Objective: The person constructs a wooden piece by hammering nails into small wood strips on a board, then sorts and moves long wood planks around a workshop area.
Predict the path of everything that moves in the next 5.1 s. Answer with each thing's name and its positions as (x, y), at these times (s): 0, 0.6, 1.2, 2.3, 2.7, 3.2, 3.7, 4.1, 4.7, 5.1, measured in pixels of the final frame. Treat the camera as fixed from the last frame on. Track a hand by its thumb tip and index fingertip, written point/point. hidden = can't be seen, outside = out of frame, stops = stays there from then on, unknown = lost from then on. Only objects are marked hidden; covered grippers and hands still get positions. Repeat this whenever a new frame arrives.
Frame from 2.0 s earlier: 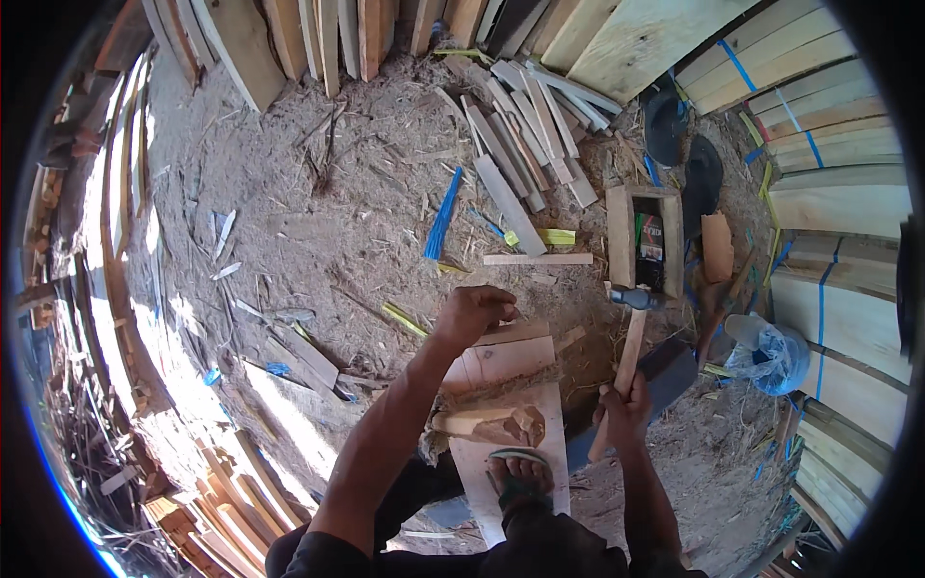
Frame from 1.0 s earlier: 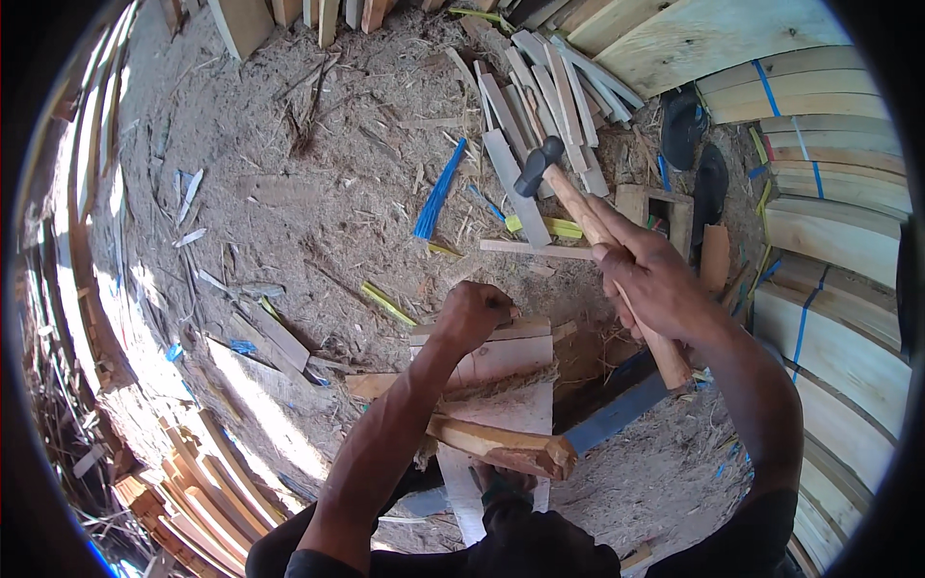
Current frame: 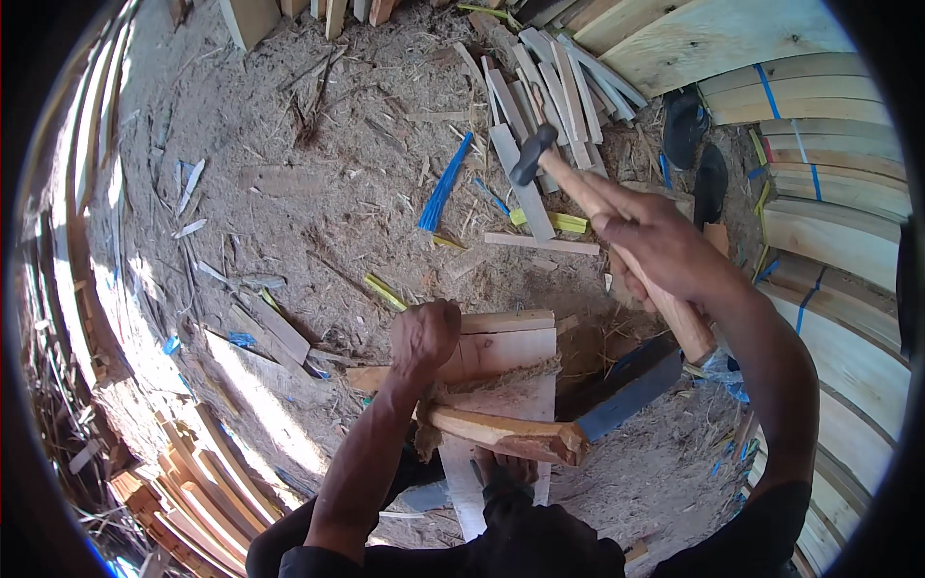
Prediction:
ball-peen hammer with wooden handle: (604, 220) (595, 327) (590, 334) (607, 381) (606, 384) (616, 386) (554, 243) (466, 253) (519, 259) (516, 210)
left hand: (456, 306)/(447, 319) (454, 304)/(446, 318) (450, 305)/(443, 319) (633, 265)/(631, 257) (641, 269)/(640, 256) (624, 283)/(620, 275) (514, 293)/(506, 287) (438, 292)/(441, 293) (439, 314)/(440, 305) (441, 314)/(441, 307)
right hand: (604, 230)/(600, 182) (597, 300)/(587, 242) (587, 325)/(581, 266) (587, 393)/(590, 398) (588, 394)/(592, 398) (595, 392)/(601, 394) (527, 295)/(540, 266) (443, 296)/(459, 278) (516, 304)/(516, 255) (508, 245)/(509, 191)

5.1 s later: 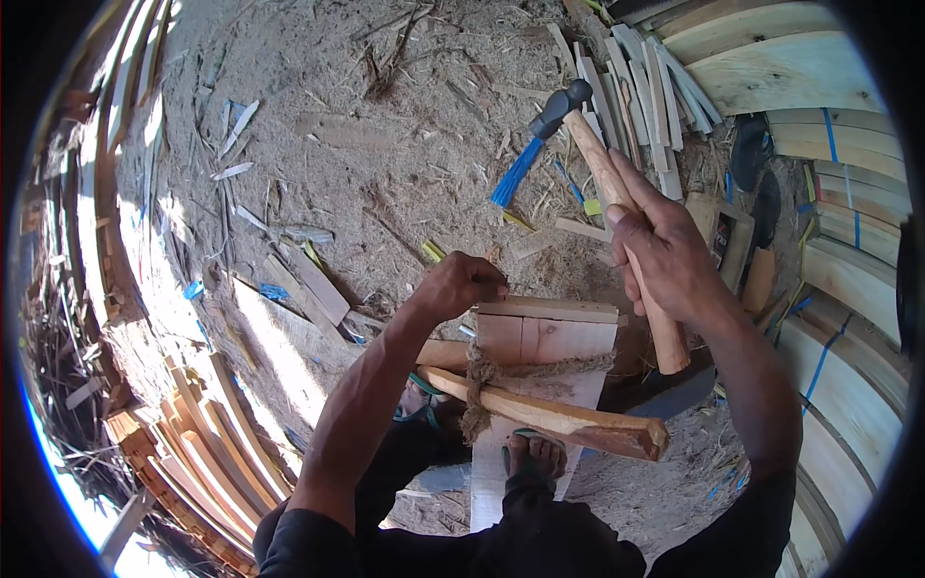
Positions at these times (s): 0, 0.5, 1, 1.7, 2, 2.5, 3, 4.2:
ball-peen hammer with wooden handle: (613, 199) (585, 300) (632, 206) (586, 256) (593, 275) (585, 244) (602, 167) (575, 295)
left hand: (500, 293)/(500, 285) (393, 299)/(397, 295) (386, 321)/(389, 316) (379, 314)/(383, 313) (449, 284)/(452, 284) (494, 284)/(496, 291) (496, 287)/(497, 290) (444, 284)/(484, 312)
right hand: (604, 232)/(604, 179) (590, 254)/(579, 211) (627, 217)/(622, 177) (582, 283)/(573, 228) (587, 294)/(584, 240) (583, 259)/(577, 198) (577, 188)/(573, 147) (587, 240)/(581, 198)

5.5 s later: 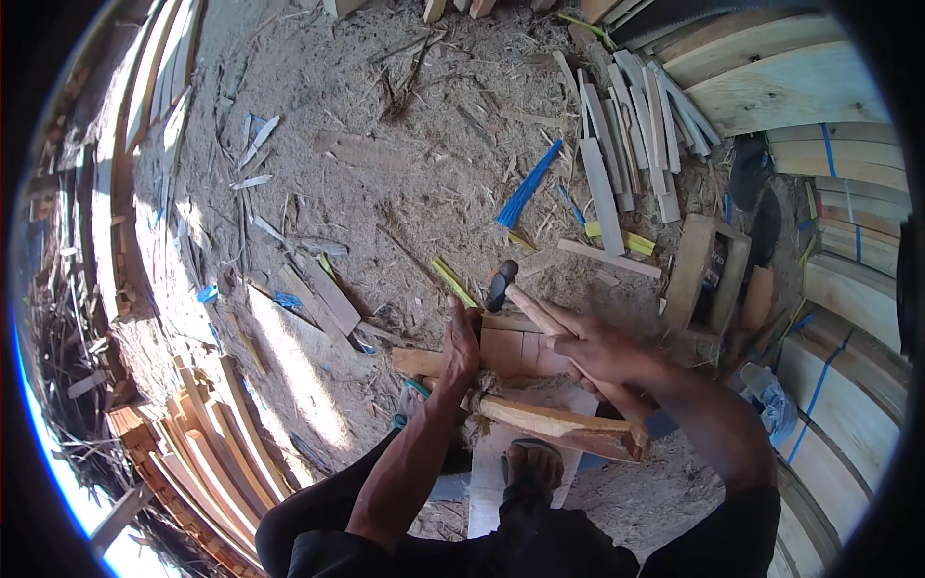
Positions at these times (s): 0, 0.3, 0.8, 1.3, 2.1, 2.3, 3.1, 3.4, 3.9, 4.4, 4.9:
ball-peen hammer with wooden handle: (561, 340) (581, 343) (638, 406) (637, 402) (646, 407) (652, 405) (631, 235) (562, 227) (534, 225) (594, 314) (582, 272)
left hand: (444, 300)/(481, 321) (483, 293)/(493, 318) (686, 297)/(685, 289) (680, 289)/(680, 284) (697, 295)/(696, 288) (696, 295)/(690, 286) (468, 268)/(471, 274) (461, 265)/(471, 264) (516, 288)/(510, 283) (509, 301)/(508, 301) (507, 304)/(503, 304)
right hand: (554, 325)/(546, 280) (573, 346)/(573, 306) (615, 410)/(619, 411) (618, 407)/(620, 411) (631, 403)/(636, 400) (644, 395)/(651, 388) (577, 270)/(598, 251) (536, 286)/(551, 264) (518, 268)/(538, 251) (591, 351)/(596, 327) (590, 303)/(588, 248)

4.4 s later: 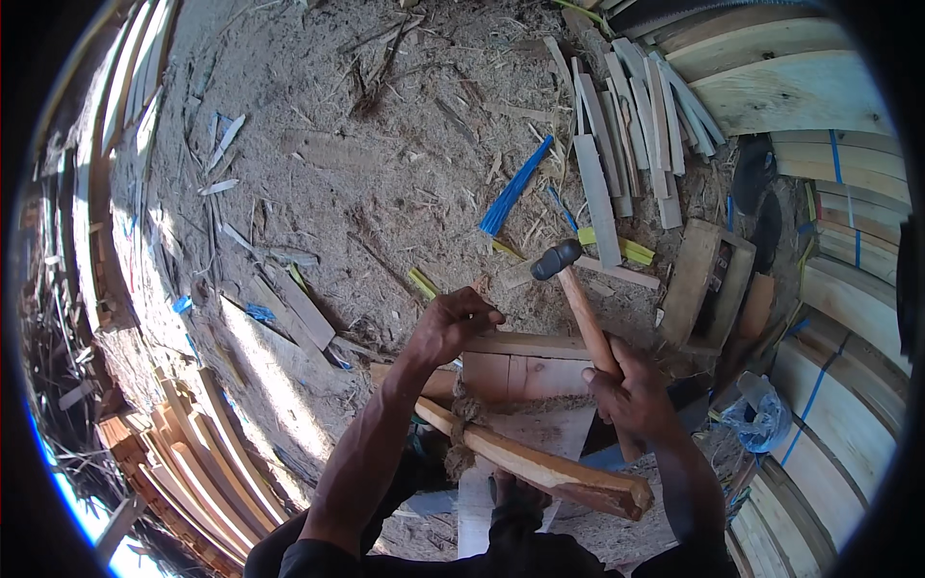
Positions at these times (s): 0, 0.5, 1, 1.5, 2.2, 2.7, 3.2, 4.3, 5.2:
ball-peen hammer with wooden handle: (593, 335) (582, 295) (582, 248) (577, 276) (611, 242) (556, 321) (682, 325) (664, 341) (704, 326)
left hand: (498, 317)/(497, 317) (495, 320)/(491, 320) (493, 322)/(491, 323) (453, 304)/(469, 328) (457, 313)/(465, 349) (448, 311)/(462, 338) (479, 283)/(487, 275) (604, 327)/(586, 332) (604, 338)/(588, 337)
right hand: (589, 377)/(595, 348) (591, 332)/(590, 266) (587, 277)/(580, 223) (574, 278)/(569, 243) (613, 260)/(622, 205) (565, 340)/(561, 282) (677, 340)/(688, 299) (654, 379)/(665, 321) (705, 336)/(693, 290)

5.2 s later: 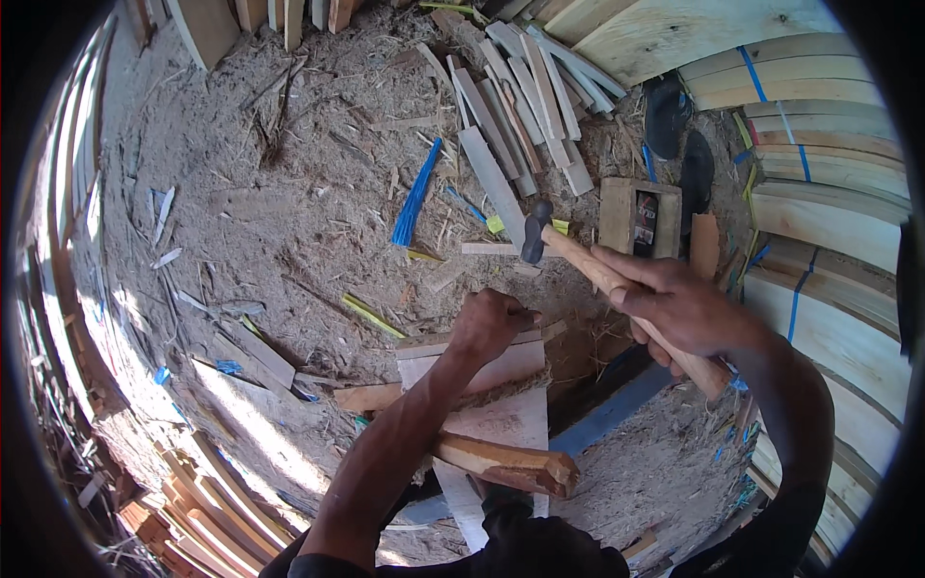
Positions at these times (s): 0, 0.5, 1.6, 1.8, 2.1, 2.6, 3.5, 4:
ball-peen hammer with wooden handle: (610, 285) (664, 178) (603, 261) (608, 334) (603, 340) (654, 291) (663, 307) (663, 307)
long rough wooden stick: (497, 461) (497, 461) (497, 461) (497, 461) (497, 461) (497, 461) (432, 444) (440, 462)
left hand: (536, 318)/(523, 320) (463, 312)/(447, 332) (461, 310)/(447, 329) (457, 311)/(442, 329) (452, 309)/(436, 322) (395, 427)/(382, 383) (462, 431)/(426, 434) (339, 370)/(320, 357)
right hand: (618, 293)/(601, 251) (660, 177)/(656, 130) (608, 299)/(600, 247) (612, 350)/(599, 300) (610, 366)/(605, 311) (649, 316)/(658, 296) (448, 368)/(452, 332) (564, 370)/(556, 343)

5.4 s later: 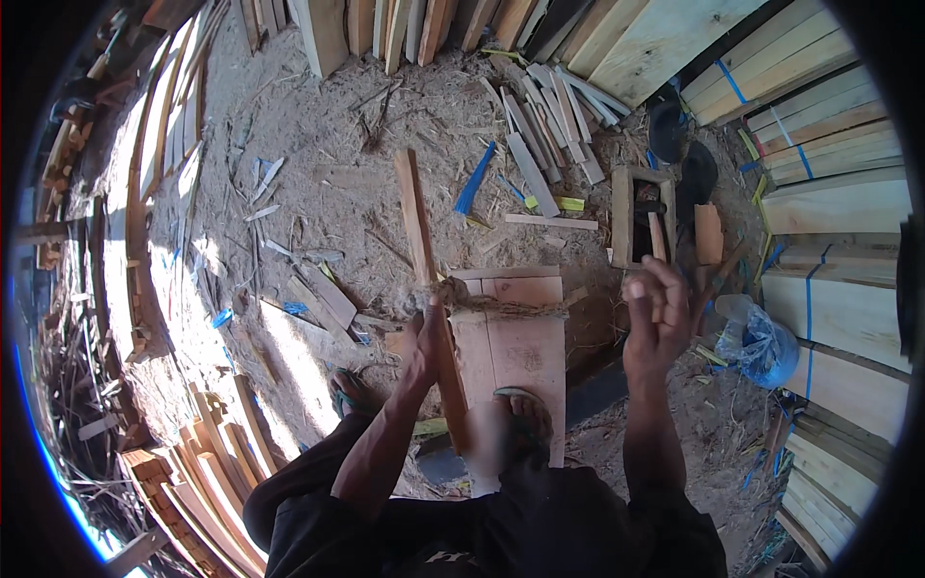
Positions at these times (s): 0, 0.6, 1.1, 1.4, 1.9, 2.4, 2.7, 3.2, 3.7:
long rough wooden stick: (432, 301) (479, 337) (443, 292) (490, 298) (517, 354) (568, 403) (706, 311) (673, 185) (664, 176)
knotted fibre rope: (460, 298) (460, 298) (460, 298) (460, 298) (520, 314) (512, 309) (507, 302) (497, 322) (434, 343)
left hand: (435, 300)/(445, 327) (442, 365)/(443, 309) (426, 297)/(442, 296) (465, 318)/(405, 281) (486, 303)/(429, 274) (481, 283)/(436, 255) (459, 276)/(447, 238) (474, 342)/(465, 291) (414, 315)/(387, 317)
right hand: (620, 287)/(637, 259) (571, 349)/(562, 329) (453, 385)/(475, 334) (511, 376)/(509, 346) (526, 438)/(531, 399) (611, 509)/(613, 476) (674, 427)/(696, 400) (656, 254)/(672, 242) (468, 368)/(464, 331)

